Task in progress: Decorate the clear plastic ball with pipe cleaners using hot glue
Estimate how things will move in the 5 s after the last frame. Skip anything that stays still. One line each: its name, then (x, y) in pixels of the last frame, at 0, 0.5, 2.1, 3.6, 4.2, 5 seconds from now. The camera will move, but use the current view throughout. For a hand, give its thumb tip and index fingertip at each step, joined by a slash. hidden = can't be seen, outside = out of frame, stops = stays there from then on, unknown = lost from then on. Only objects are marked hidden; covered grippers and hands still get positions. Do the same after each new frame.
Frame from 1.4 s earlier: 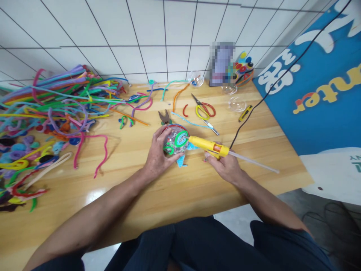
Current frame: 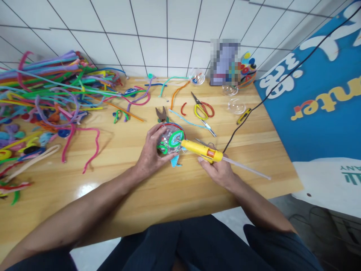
yellow hot glue gun: (204, 151) (236, 123) (234, 121) stops
left hand: (179, 154)/(167, 128) (178, 152)/(167, 128) (183, 151)/(174, 128) (175, 151)/(164, 127) (182, 185)/(181, 184) (183, 182)/(181, 184)
right hand: (200, 157)/(203, 162) (226, 133)/(223, 132) unknown

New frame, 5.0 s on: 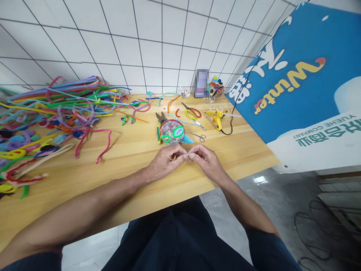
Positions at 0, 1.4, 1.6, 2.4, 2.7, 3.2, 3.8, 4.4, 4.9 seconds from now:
small light blue pipe cleaner piece: (188, 156) (188, 150) (187, 149) (187, 145) (181, 133) (180, 133) stops
left hand: (187, 155)/(185, 159) (186, 150)/(183, 156) (186, 150)/(183, 156) (184, 147)/(182, 151) (177, 141)/(172, 133) (178, 140)/(173, 123) (176, 136)/(173, 124) (180, 133)/(170, 125) (181, 133)/(171, 125)
right hand: (188, 154)/(190, 156) (189, 148)/(190, 151) (190, 147)/(190, 149) (188, 143)/(190, 145) (183, 130)/(188, 132) (181, 131)/(185, 132) stops

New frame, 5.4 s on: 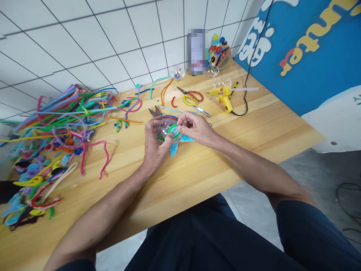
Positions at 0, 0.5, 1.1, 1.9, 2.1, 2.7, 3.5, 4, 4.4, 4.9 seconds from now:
left hand: (174, 133)/(164, 123) (173, 133)/(163, 123) (172, 134)/(162, 124) (172, 134)/(162, 123) (169, 134)/(162, 124) (173, 134)/(162, 123) (175, 129)/(160, 123) (169, 133)/(160, 123) stops
right hand: (177, 129)/(179, 127) (176, 129)/(178, 126) (177, 128)/(178, 125) (176, 128)/(177, 124) (176, 127)/(177, 124) (175, 129)/(177, 124) (184, 118)/(187, 118) (197, 125)/(199, 124) (203, 134)/(204, 135) (205, 62)/(204, 58)

